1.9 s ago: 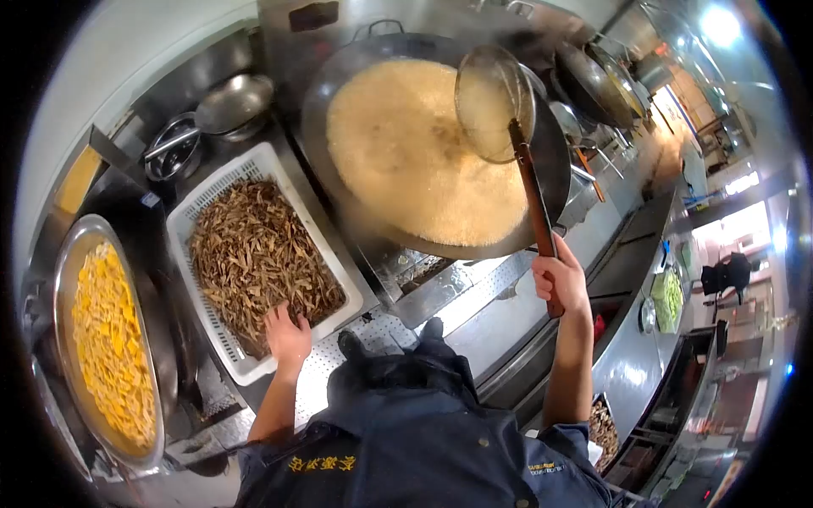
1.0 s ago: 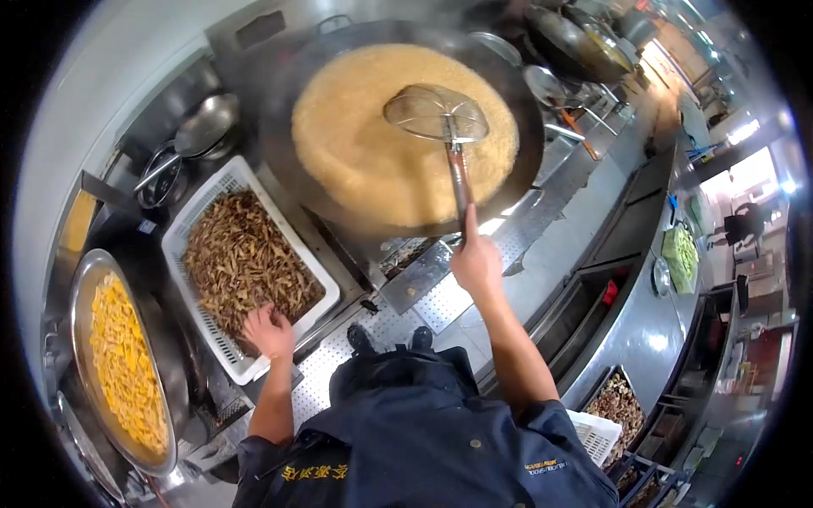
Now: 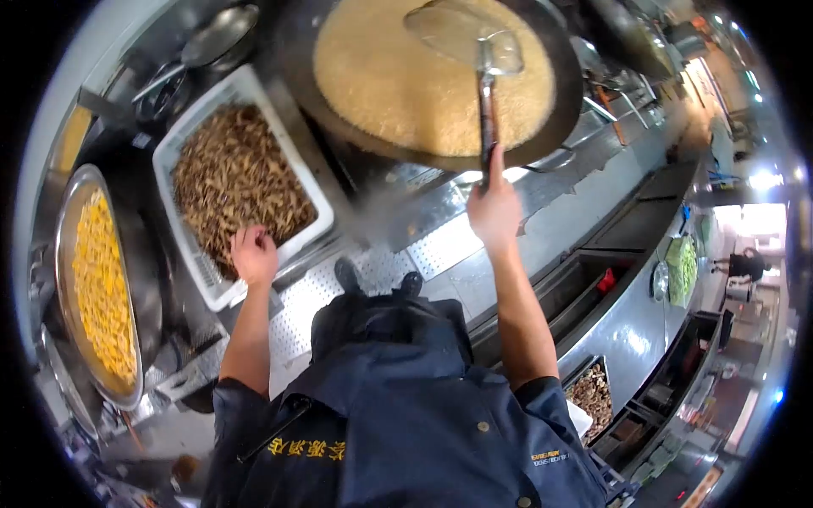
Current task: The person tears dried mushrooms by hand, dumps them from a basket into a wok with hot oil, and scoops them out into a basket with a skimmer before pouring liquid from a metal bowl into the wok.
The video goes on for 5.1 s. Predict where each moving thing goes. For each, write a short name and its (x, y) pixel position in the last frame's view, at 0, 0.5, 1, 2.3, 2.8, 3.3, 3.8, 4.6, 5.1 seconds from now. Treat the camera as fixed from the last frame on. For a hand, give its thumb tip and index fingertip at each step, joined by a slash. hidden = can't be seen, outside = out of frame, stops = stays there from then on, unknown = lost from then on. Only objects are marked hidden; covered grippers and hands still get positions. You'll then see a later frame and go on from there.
wire skimmer with wooden handle: (484, 76) (488, 67) (487, 67) (484, 64) (485, 64) (482, 68) (476, 66) (473, 74) (597, 40)
left hand: (262, 236)/(262, 230) (263, 237)/(264, 235) (265, 237)/(265, 235) (265, 235)/(259, 242) (265, 235)/(259, 242) (264, 234)/(260, 238) (264, 238)/(260, 240) (448, 172)/(443, 164) (602, 160)/(587, 125)
right hand: (478, 187)/(504, 145) (480, 190)/(506, 147) (480, 189)/(506, 147) (481, 190)/(507, 146) (481, 189)/(506, 146) (483, 190)/(505, 145) (482, 186)/(498, 144) (487, 198)/(506, 156) (590, 159)/(591, 142)

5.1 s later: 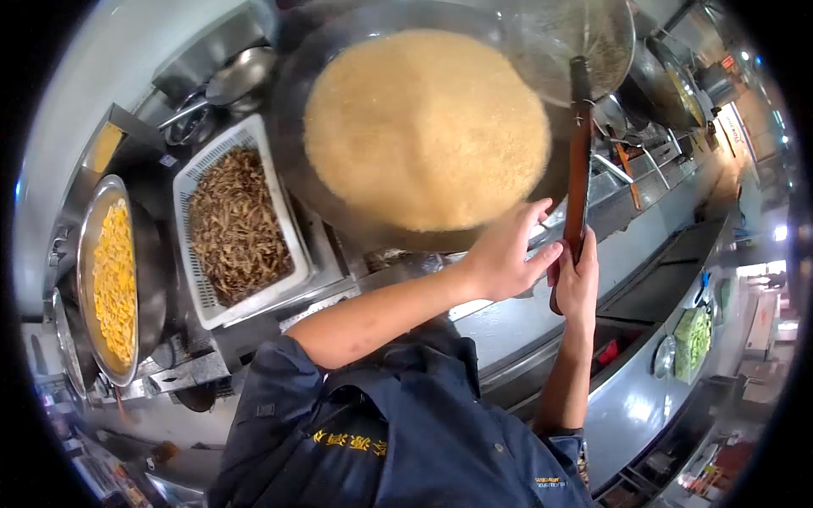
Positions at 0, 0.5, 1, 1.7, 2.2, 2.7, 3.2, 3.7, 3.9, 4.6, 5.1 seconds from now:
wire skimmer with wooden handle: (579, 95) (546, 126) (455, 139) (432, 109) (527, 56) (518, 129) (507, 115) (492, 127) (520, 112) (484, 109) (510, 128)
left hand: (559, 251)/(550, 207) (613, 226)/(587, 195) (575, 267)/(541, 214) (547, 254)/(536, 231) (551, 240)/(530, 260) (555, 239)/(529, 260) (546, 248)/(532, 262) (528, 257)/(524, 257) (531, 253)/(527, 253) (540, 237)/(533, 232) (536, 242)/(530, 238)
right hand: (558, 243)/(565, 222) (581, 203)/(576, 190) (538, 226)/(532, 213) (538, 179)/(537, 175) (582, 127)/(579, 109) (564, 184)/(557, 172) (593, 229)/(581, 207) (567, 220)/(561, 202) (573, 218)/(573, 197) (554, 214)/(558, 187) (557, 226)/(564, 187)

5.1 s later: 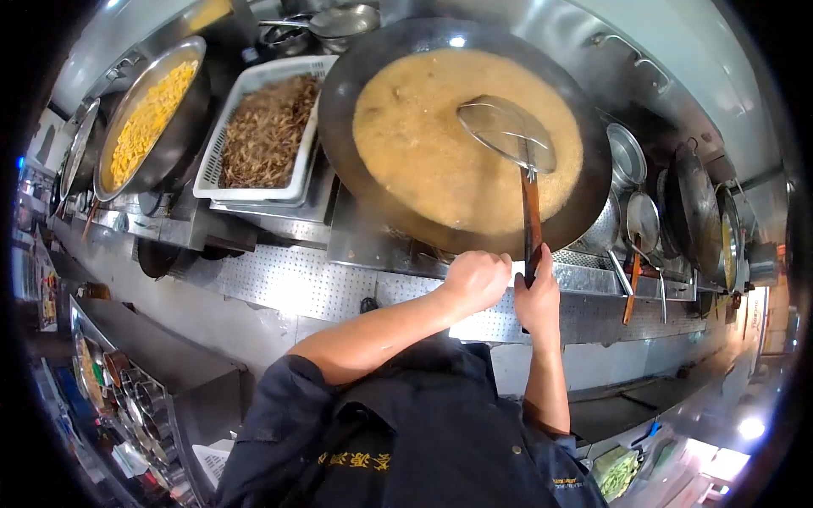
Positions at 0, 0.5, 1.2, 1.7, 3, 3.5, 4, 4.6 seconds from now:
wire skimmer with wooden handle: (526, 165) (515, 159) (513, 157) (514, 158) (561, 117) (551, 183) (461, 149) (427, 92)
left hand: (495, 276)/(491, 270) (497, 274)/(491, 271) (495, 274)/(491, 271) (494, 273)/(491, 271) (396, 284)/(405, 269) (273, 350)/(272, 342) (287, 281)/(289, 271) (241, 286)/(245, 281)
right hand: (524, 276)/(549, 244) (520, 273)/(542, 238) (518, 270)/(544, 237) (519, 269)/(547, 238) (570, 255)/(575, 229) (572, 272)/(581, 262) (488, 215)/(494, 207) (423, 160)/(435, 159)

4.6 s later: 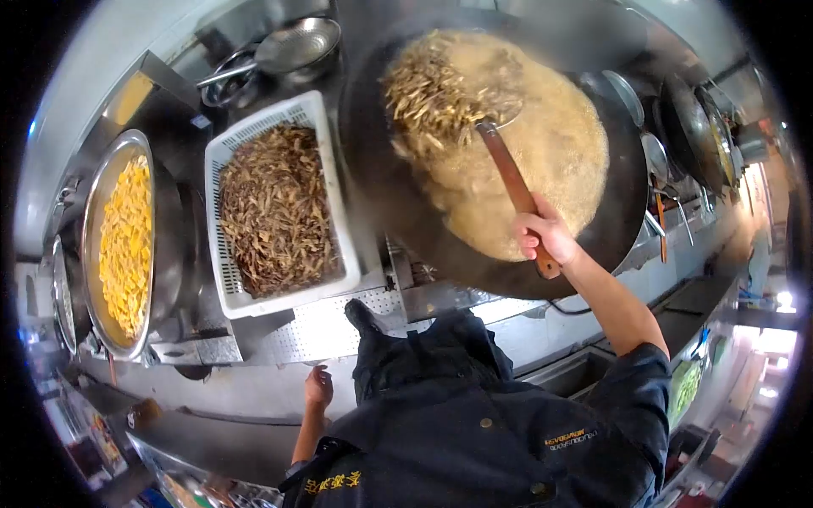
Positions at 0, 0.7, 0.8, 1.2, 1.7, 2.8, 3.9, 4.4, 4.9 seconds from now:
wire skimmer with wooden handle: (489, 133) (474, 226) (463, 241) (485, 233) (489, 233) (250, 207) (562, 254) (476, 170) (514, 103)
left hand: (324, 375)/(325, 369) (283, 350)/(281, 333) (293, 345)/(298, 325) (464, 334)/(463, 333) (468, 342)/(469, 328) (296, 344)/(329, 311) (346, 243)/(355, 233) (302, 272)/(309, 256) (290, 315)/(285, 294)
right hand: (517, 220)/(525, 212) (448, 334)/(465, 319) (439, 338)/(455, 328) (438, 334)/(454, 317) (433, 359)/(459, 326) (309, 368)/(303, 331) (592, 331)/(598, 322) (518, 232)/(528, 239) (522, 167)/(528, 171)

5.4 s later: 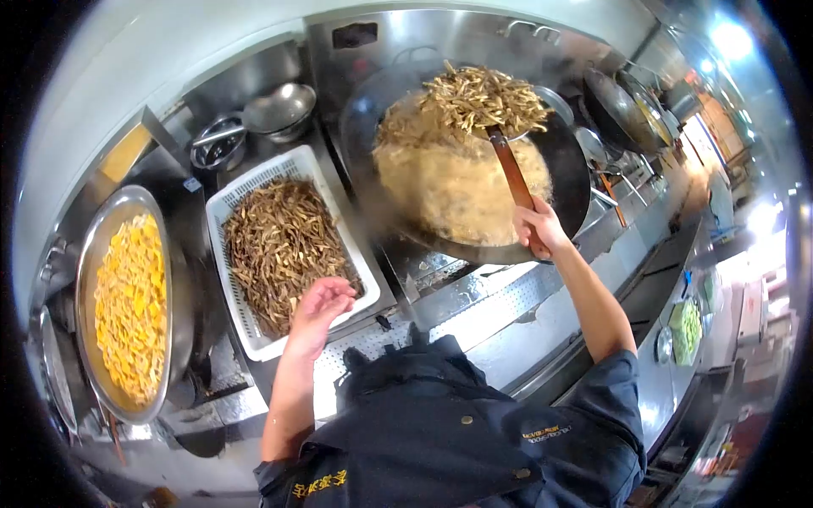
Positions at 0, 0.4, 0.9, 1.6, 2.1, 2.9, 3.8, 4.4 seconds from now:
wire skimmer with wooden handle: (498, 140) (480, 219) (490, 232) (325, 248) (271, 234) (436, 151) (469, 206) (465, 120)
left hand: (348, 298)/(348, 284) (396, 328)/(405, 315) (440, 353)/(448, 338) (394, 349)/(405, 348) (321, 304)/(350, 317) (315, 306)/(342, 295) (330, 255)/(355, 246) (281, 314)/(300, 290)
right hand: (517, 209)/(521, 208) (486, 318)/(495, 311) (483, 334)/(491, 321) (398, 380)/(399, 357) (346, 354)/(336, 320) (486, 281)/(485, 260) (525, 256)/(528, 257) (472, 162)/(474, 165)

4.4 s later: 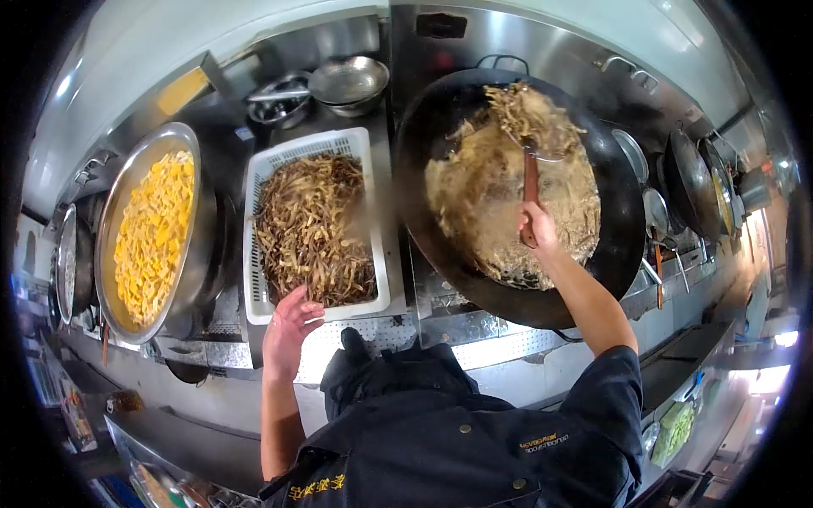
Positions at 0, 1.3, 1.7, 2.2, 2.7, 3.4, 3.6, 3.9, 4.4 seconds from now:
wire skimmer with wooden handle: (531, 155) (402, 260) (316, 252) (297, 207) (306, 205) (614, 224) (594, 278) (505, 273) (522, 176)
left hand: (272, 310)/(302, 287) (254, 273)/(264, 262) (230, 265)/(232, 255) (232, 276)/(235, 267) (231, 283)/(232, 273) (252, 263)/(254, 253) (270, 249)/(274, 240) (286, 241)/(289, 232) (222, 291)/(226, 281)
right hand: (525, 202)/(525, 206) (382, 425)/(403, 414) (324, 407)/(336, 392) (325, 350)/(336, 319) (365, 326)/(350, 282) (596, 340)/(610, 323) (590, 360)/(593, 357) (541, 347)/(542, 351) (522, 231)/(523, 236)

